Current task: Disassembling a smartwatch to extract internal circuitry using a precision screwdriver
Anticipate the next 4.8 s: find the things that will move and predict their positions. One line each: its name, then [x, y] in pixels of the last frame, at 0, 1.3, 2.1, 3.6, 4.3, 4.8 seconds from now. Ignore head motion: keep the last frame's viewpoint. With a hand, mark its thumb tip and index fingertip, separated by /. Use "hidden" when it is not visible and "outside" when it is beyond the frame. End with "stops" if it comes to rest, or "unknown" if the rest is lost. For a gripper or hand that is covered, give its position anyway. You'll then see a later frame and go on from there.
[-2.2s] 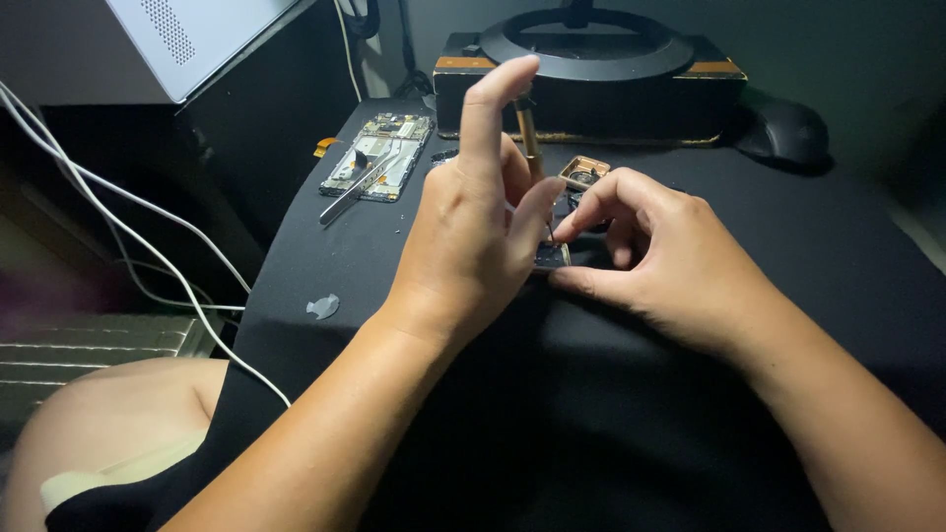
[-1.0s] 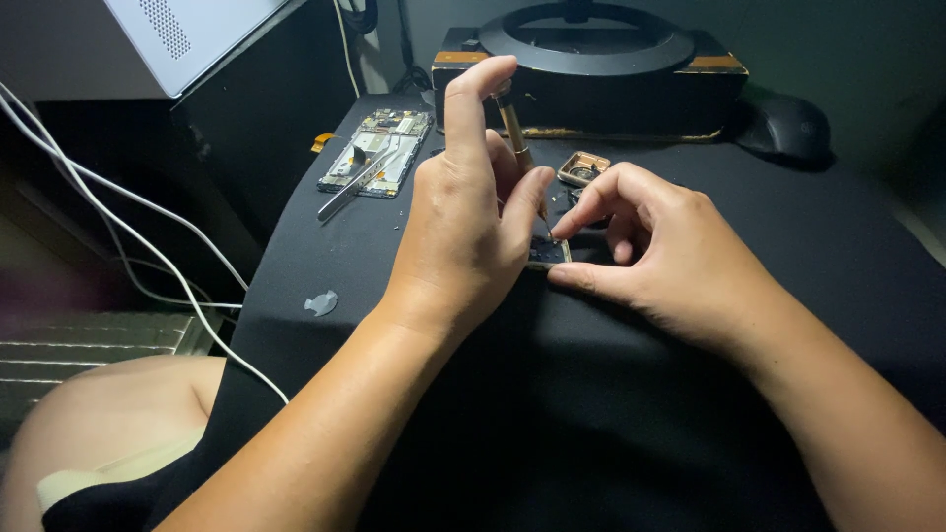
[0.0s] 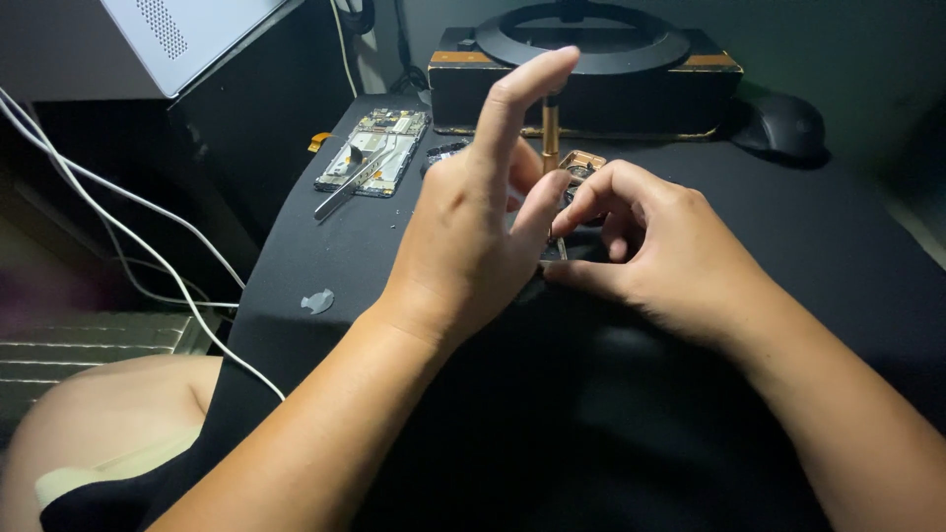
gold precision screwdriver: [550, 157] [545, 155] [539, 153] [523, 151] [490, 140] [489, 139]
left hand: [553, 188]/[560, 54] [548, 199]/[545, 59] [545, 188]/[536, 59] [540, 180]/[505, 59] [509, 150]/[452, 57] [508, 151]/[451, 54]
right hand: [547, 277]/[567, 234] [561, 239]/[571, 216] [571, 248]/[581, 223] [577, 239]/[584, 224] [546, 280]/[565, 234] [545, 280]/[574, 231]

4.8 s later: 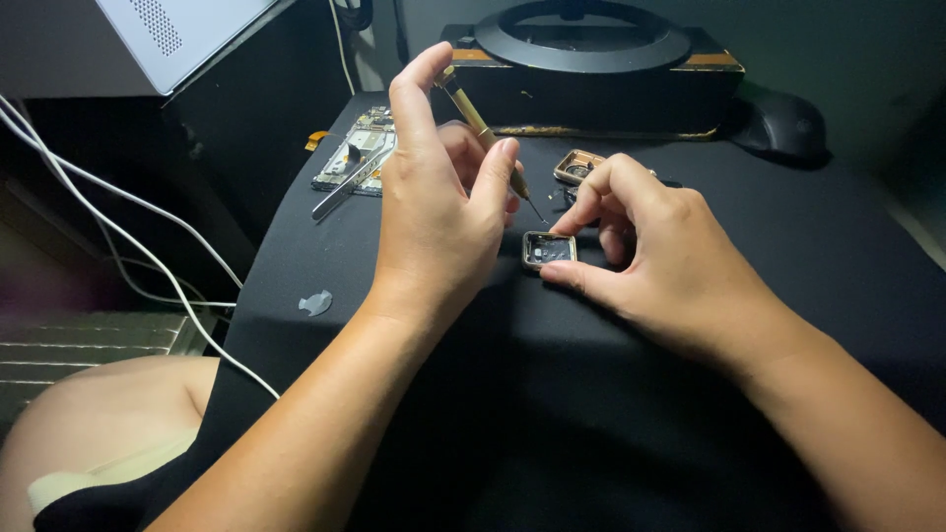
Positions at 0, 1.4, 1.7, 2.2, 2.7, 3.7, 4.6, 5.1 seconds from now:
gold precision screwdriver: [489, 139] [402, 153] [403, 149] [353, 107] [505, 159] [534, 162] [529, 163] [526, 163]
left hand: [509, 151]/[451, 53] [429, 164]/[413, 145] [430, 158]/[415, 139] [364, 102]/[341, 76] [524, 192]/[484, 73] [541, 209]/[533, 62] [531, 196]/[519, 61] [531, 199]/[519, 62]
right hand: [545, 281]/[575, 232] [543, 279]/[562, 242] [542, 281]/[562, 242] [547, 280]/[560, 231] [547, 279]/[567, 222] [541, 274]/[552, 254] stops

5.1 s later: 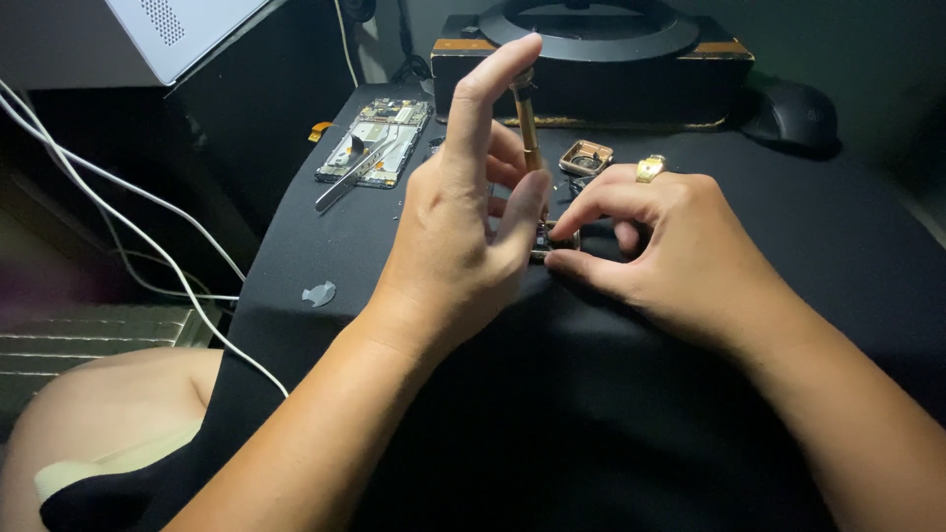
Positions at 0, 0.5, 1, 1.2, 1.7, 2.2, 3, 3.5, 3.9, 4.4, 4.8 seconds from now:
gold precision screwdriver: [531, 151] [531, 152] [527, 152] [527, 150] [525, 150] [522, 149] [498, 144] [364, 137] [384, 143] [436, 124] [514, 153]
left hand: [536, 187]/[524, 47] [555, 186]/[520, 50] [539, 187]/[516, 48] [525, 187]/[515, 43] [534, 184]/[514, 47] [541, 182]/[510, 45] [512, 167]/[470, 70] [381, 142]/[362, 124] [400, 156]/[382, 131] [449, 134]/[420, 68] [522, 175]/[494, 71]
right hand: [547, 266]/[553, 247] [548, 267]/[554, 250] [548, 267]/[554, 250] [551, 268]/[557, 249] [550, 267]/[555, 250] [551, 268]/[554, 251] [555, 266]/[560, 219] stops

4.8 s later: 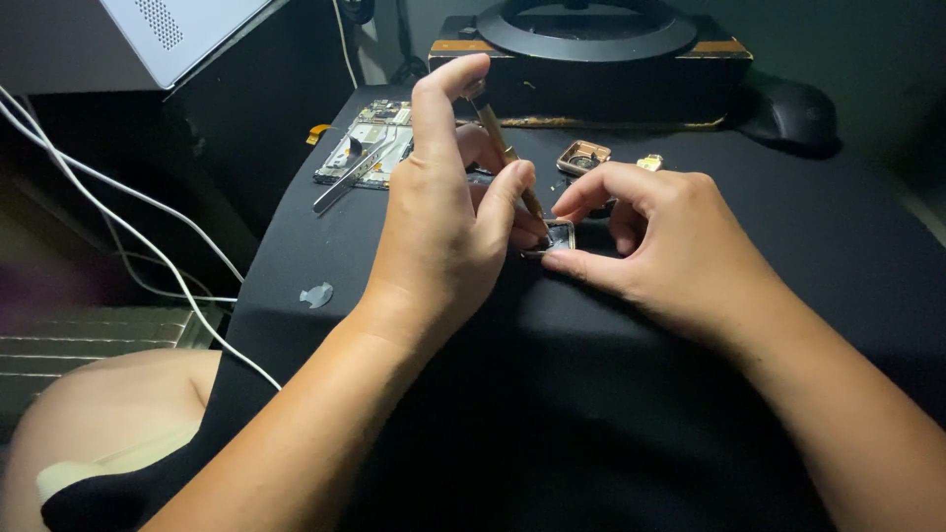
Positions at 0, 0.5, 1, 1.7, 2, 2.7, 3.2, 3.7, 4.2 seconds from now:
gold precision screwdriver: [507, 154] [551, 154] [547, 151] [555, 152] [553, 151] [550, 152] stops
left hand: [516, 176]/[486, 73] [546, 189]/[564, 50] [559, 183]/[558, 51] [548, 184]/[567, 45] [549, 178]/[563, 43] [549, 190]/[557, 43] [549, 184]/[554, 47] [557, 183]/[556, 49] [553, 186]/[547, 47]
right hand: [548, 268]/[557, 223] [549, 267]/[566, 225] [545, 267]/[554, 239] [545, 268]/[559, 247] [546, 270]/[555, 247] [549, 269]/[558, 246] [546, 266]/[553, 243] stops

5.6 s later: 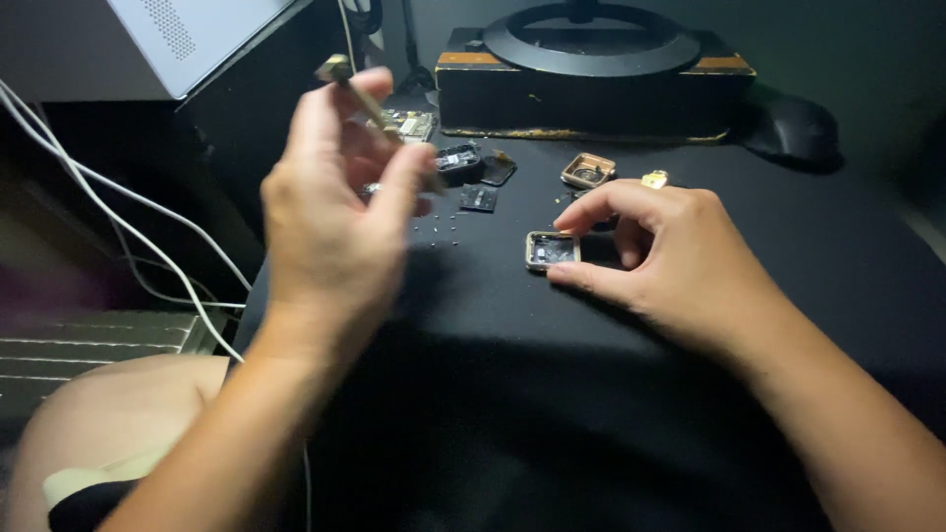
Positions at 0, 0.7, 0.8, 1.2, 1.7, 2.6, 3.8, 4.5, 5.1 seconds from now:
gold precision screwdriver: [387, 127] [348, 148] [329, 135] [474, 125] [523, 156] [533, 164] [576, 173] stops
left hand: [423, 146]/[389, 84] [375, 156]/[347, 139] [354, 137]/[322, 120] [496, 139]/[469, 70] [538, 177]/[503, 67] [548, 185]/[517, 70] [575, 202]/[604, 69] [572, 209]/[592, 73] [577, 207]/[583, 63]
right hand: [556, 277]/[559, 237] [556, 279]/[556, 237] [556, 279]/[557, 235] [554, 278]/[558, 234] [556, 277]/[558, 229] [562, 276]/[561, 229] [559, 276]/[572, 223] [559, 280]/[574, 206] [567, 278]/[571, 199]

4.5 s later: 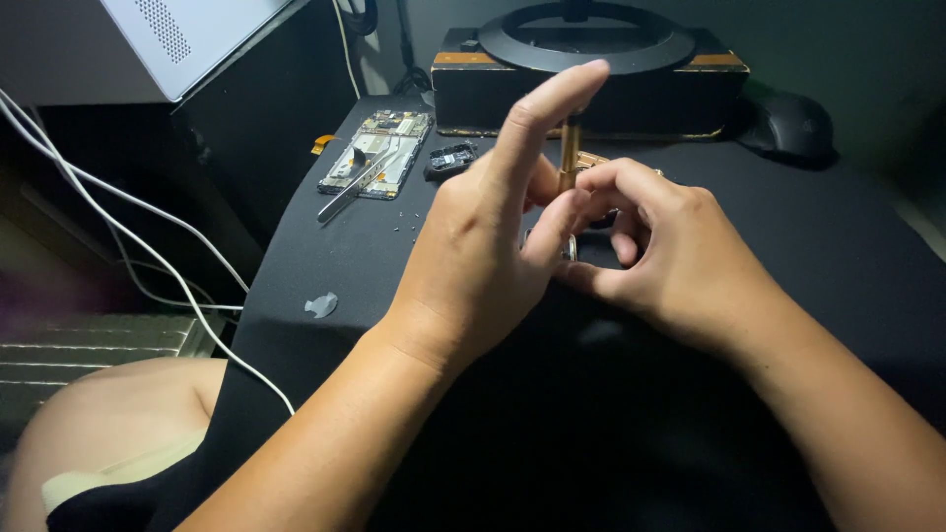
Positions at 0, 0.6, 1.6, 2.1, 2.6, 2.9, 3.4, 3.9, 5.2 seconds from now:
gold precision screwdriver: [568, 171] [566, 170] [558, 166] [553, 164] [525, 154] [351, 153] [321, 168] [354, 125] [512, 183]
square gold smartwatch case with dark interior: [566, 248] [567, 247] [565, 249] [566, 247] [553, 247] [550, 248] [550, 242] [553, 242] [536, 202]
left hand: [568, 207]/[586, 73] [573, 206]/[577, 63] [576, 191]/[564, 69] [565, 210]/[553, 62] [546, 180]/[487, 46] [389, 166]/[357, 123] [348, 171]/[318, 157] [352, 93]/[353, 112] [506, 195]/[513, 187]
right hand: [557, 279]/[570, 205] [564, 277]/[568, 198] [556, 278]/[564, 201] [562, 275]/[568, 198] [554, 274]/[565, 201] [557, 274]/[558, 207] [558, 265]/[554, 232] [560, 269]/[572, 228] [578, 235]/[597, 228]

